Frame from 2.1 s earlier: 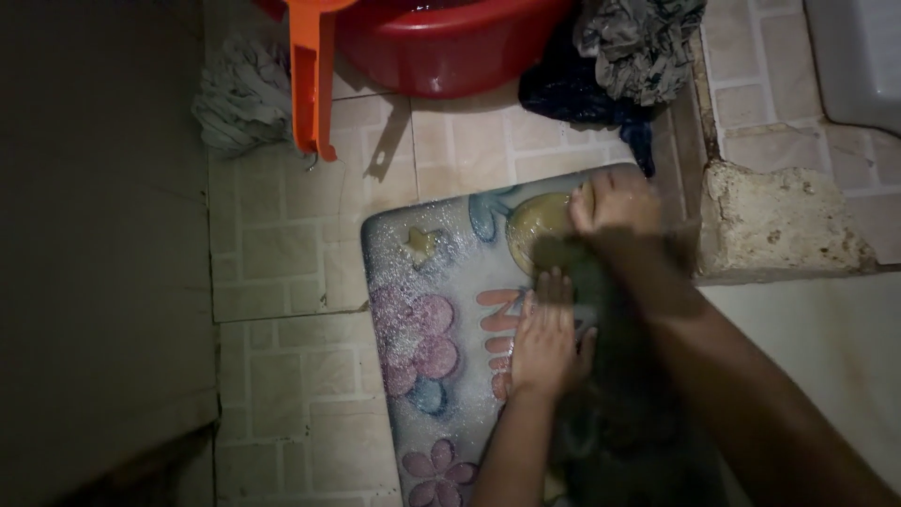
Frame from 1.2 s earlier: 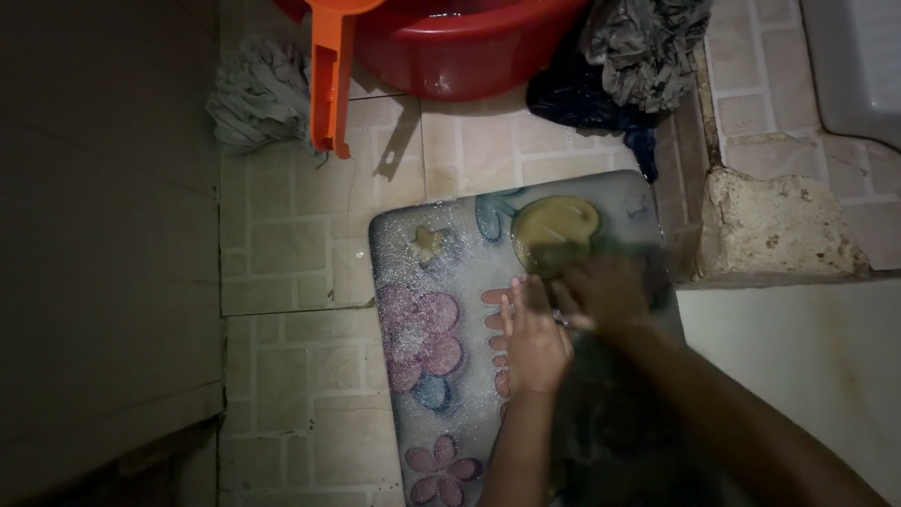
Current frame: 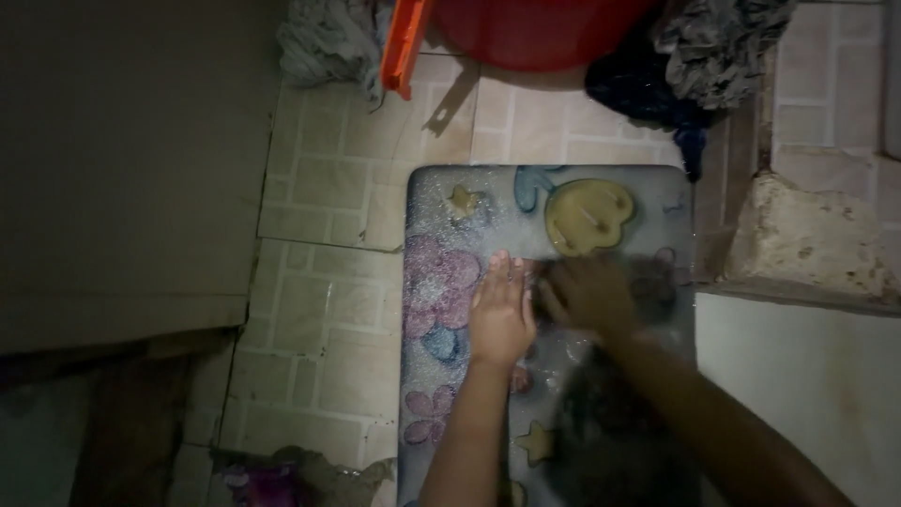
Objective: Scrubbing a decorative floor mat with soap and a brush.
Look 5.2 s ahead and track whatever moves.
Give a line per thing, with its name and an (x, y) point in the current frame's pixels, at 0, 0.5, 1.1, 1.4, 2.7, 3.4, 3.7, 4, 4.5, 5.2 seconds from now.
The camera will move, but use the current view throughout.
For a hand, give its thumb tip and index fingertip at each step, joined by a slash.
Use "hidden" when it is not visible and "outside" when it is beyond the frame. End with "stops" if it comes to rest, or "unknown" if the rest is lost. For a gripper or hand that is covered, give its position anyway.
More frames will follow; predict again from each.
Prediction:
small tan scrub brush: (580, 284) (515, 180) (511, 315) (482, 274) (494, 243) (505, 282) (490, 290) (454, 216) (455, 221) (467, 255)
left hand: (523, 294)/(516, 259) (518, 294)/(480, 259) (459, 320)/(446, 286) (450, 326)/(425, 291) (467, 313)/(452, 273) (476, 316)/(448, 274) (465, 319)/(442, 277) (459, 312)/(434, 276) stops
right hand: (544, 286)/(556, 279) (483, 176)/(497, 177) (477, 319)/(493, 311) (447, 276)/(462, 273) (462, 241)/(476, 239) (470, 276)/(486, 274) (456, 294)/(471, 292) (421, 219)/(436, 214) (421, 220)/(436, 211) (438, 263)/(450, 258)

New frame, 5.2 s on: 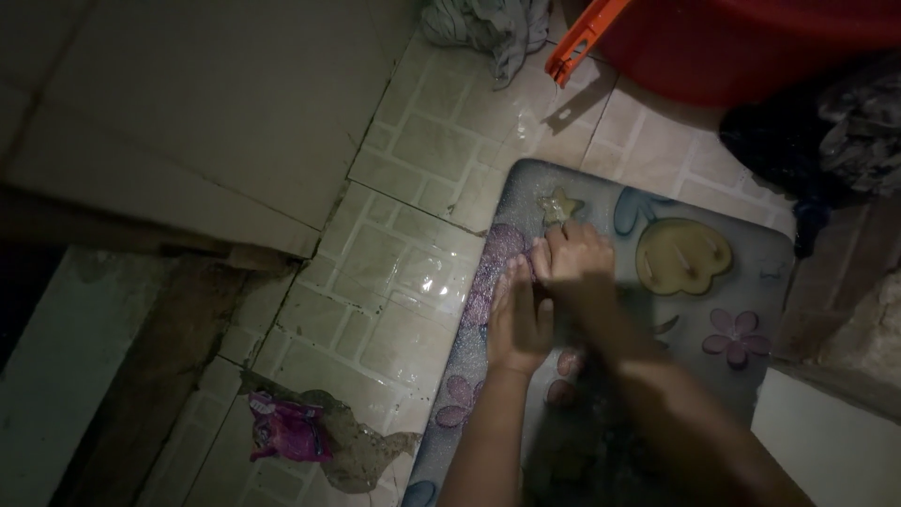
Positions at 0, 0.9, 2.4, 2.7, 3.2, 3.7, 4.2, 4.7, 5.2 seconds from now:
small tan scrub brush: (573, 246) (567, 241) (597, 305) (623, 315) (650, 178) (645, 269) (692, 240) (724, 193) (742, 273)
left hand: (548, 296)/(522, 257) (542, 293)/(518, 257) (558, 295)/(523, 248) (583, 311)/(570, 260) (577, 304)/(572, 255) (585, 299)/(583, 248) (606, 284)/(588, 235) (643, 298)/(642, 236) (669, 271)/(673, 222)
right hand: (539, 243)/(552, 243) (532, 233)/(550, 229) (554, 310)/(566, 296) (584, 318)/(595, 302) (619, 160)/(633, 163) (608, 248)/(624, 248) (663, 217)/(674, 221) (696, 166)/(710, 174) (716, 238)/(724, 248)

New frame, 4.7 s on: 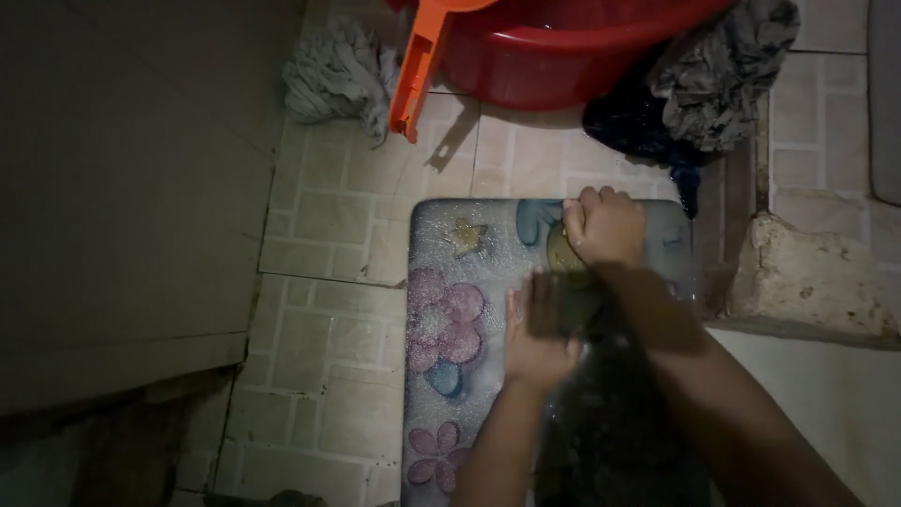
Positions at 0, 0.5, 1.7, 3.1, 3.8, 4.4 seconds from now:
small tan scrub brush: (601, 220) (644, 282) (669, 303) (646, 306) (651, 296) (661, 319)
left hand: (576, 332)/(552, 277) (588, 299)/(573, 255) (598, 295)/(592, 249) (583, 293)/(579, 250) (589, 334)/(571, 293) (588, 334)/(571, 292)
right hand: (570, 205)/(584, 207) (612, 259)/(623, 263) (630, 298)/(646, 292) (598, 289)/(628, 280) (616, 283)/(631, 282) (624, 319)/(638, 308)

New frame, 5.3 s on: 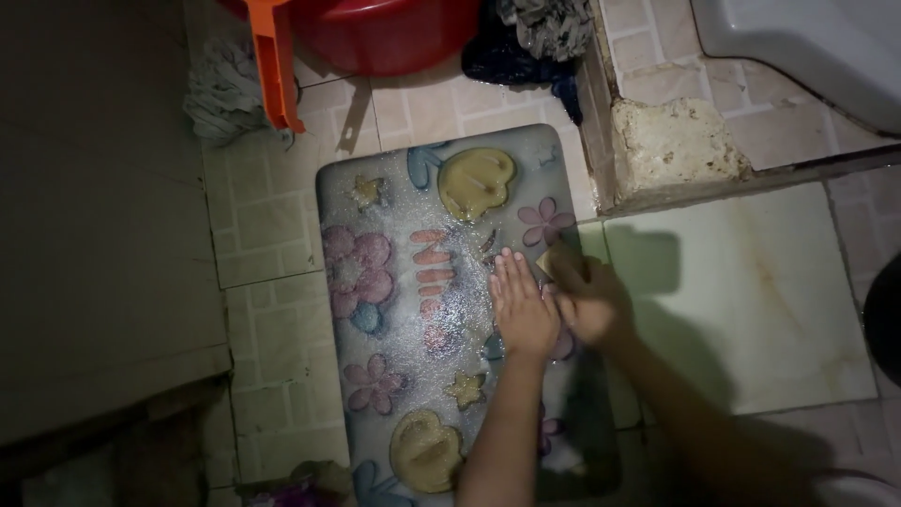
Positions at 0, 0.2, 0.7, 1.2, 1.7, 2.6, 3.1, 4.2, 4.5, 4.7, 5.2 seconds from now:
small tan scrub brush: (565, 272) (569, 273) (548, 183) (563, 251) (545, 163) (556, 193) (552, 186) (537, 145) (552, 236) (555, 234) (534, 138)
right hand: (554, 290)/(552, 261) (551, 285)/(556, 259) (530, 192)/(537, 168) (545, 266)/(556, 237) (525, 175)/(534, 156) (537, 205)/(547, 184) (535, 203)/(547, 174) (519, 165)/(527, 136) (535, 252)/(537, 233) (537, 249)/(548, 226) (518, 153)/(520, 127)

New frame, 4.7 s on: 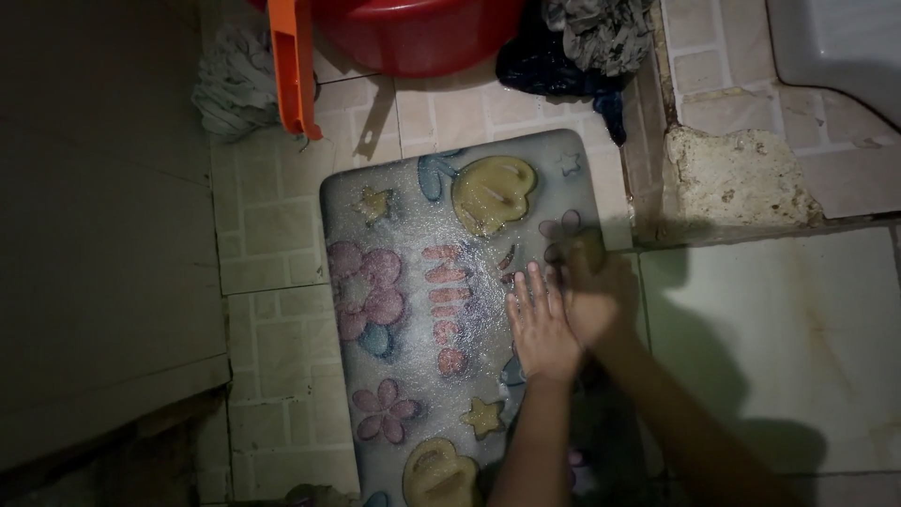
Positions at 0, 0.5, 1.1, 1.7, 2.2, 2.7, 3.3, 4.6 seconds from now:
floral floor mat: (476, 328) (476, 328) (476, 328) (476, 328) (476, 328) (476, 328) (501, 345) (510, 339)
small tan scrub brush: (586, 256) (571, 152) (581, 251) (568, 153) (556, 249) (558, 247) (580, 251) (591, 252)
left hand: (563, 309)/(546, 269) (570, 302)/(546, 265) (573, 310)/(547, 268) (574, 305)/(547, 268) (585, 316)/(554, 278) (520, 345)/(491, 310) (527, 349)/(502, 311) (513, 332)/(488, 298)
right hand: (565, 271)/(579, 247) (552, 167)/(556, 140) (558, 267)/(553, 243) (541, 163)/(546, 143) (535, 263)/(532, 245) (533, 258)/(533, 236) (556, 260)/(561, 241) (564, 264)/(571, 241)

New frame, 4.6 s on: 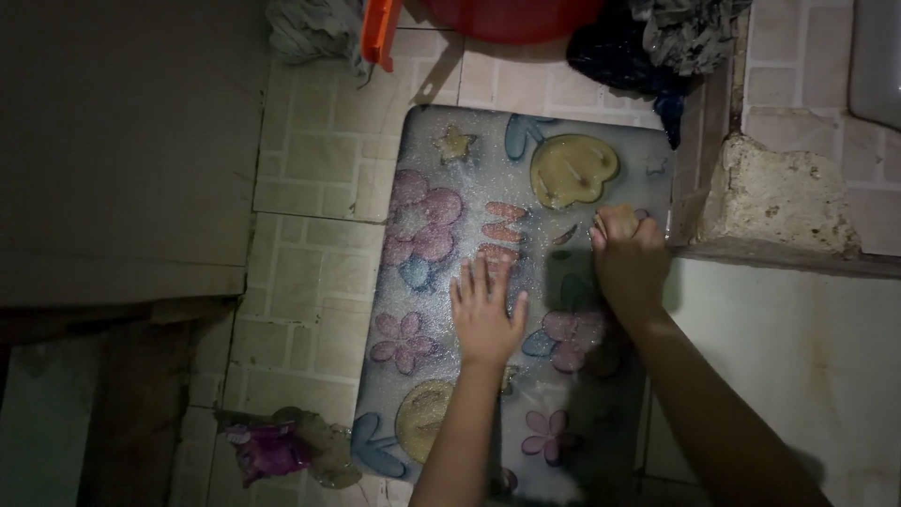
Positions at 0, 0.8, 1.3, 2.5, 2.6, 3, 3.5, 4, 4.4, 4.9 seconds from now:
small tan scrub brush: (619, 227) (620, 229) (587, 268) (580, 247) (601, 209) (575, 176) (545, 263) (578, 171) (500, 240) (627, 180)
left hand: (522, 291)/(504, 254) (444, 285)/(404, 265) (445, 287)/(408, 266) (531, 312)/(496, 267) (532, 312)/(497, 267) (532, 315)/(500, 268) (532, 317)/(482, 271) (535, 314)/(482, 269) (533, 326)/(484, 281) (537, 314)/(483, 270)
right hand: (590, 234)/(602, 211) (593, 232)/(603, 210) (569, 285)/(568, 270) (556, 256)/(566, 249) (577, 211)/(594, 197) (547, 174)/(561, 163) (522, 270)/(528, 258) (559, 163)/(572, 157) (477, 253)/(480, 230) (611, 179)/(637, 156)

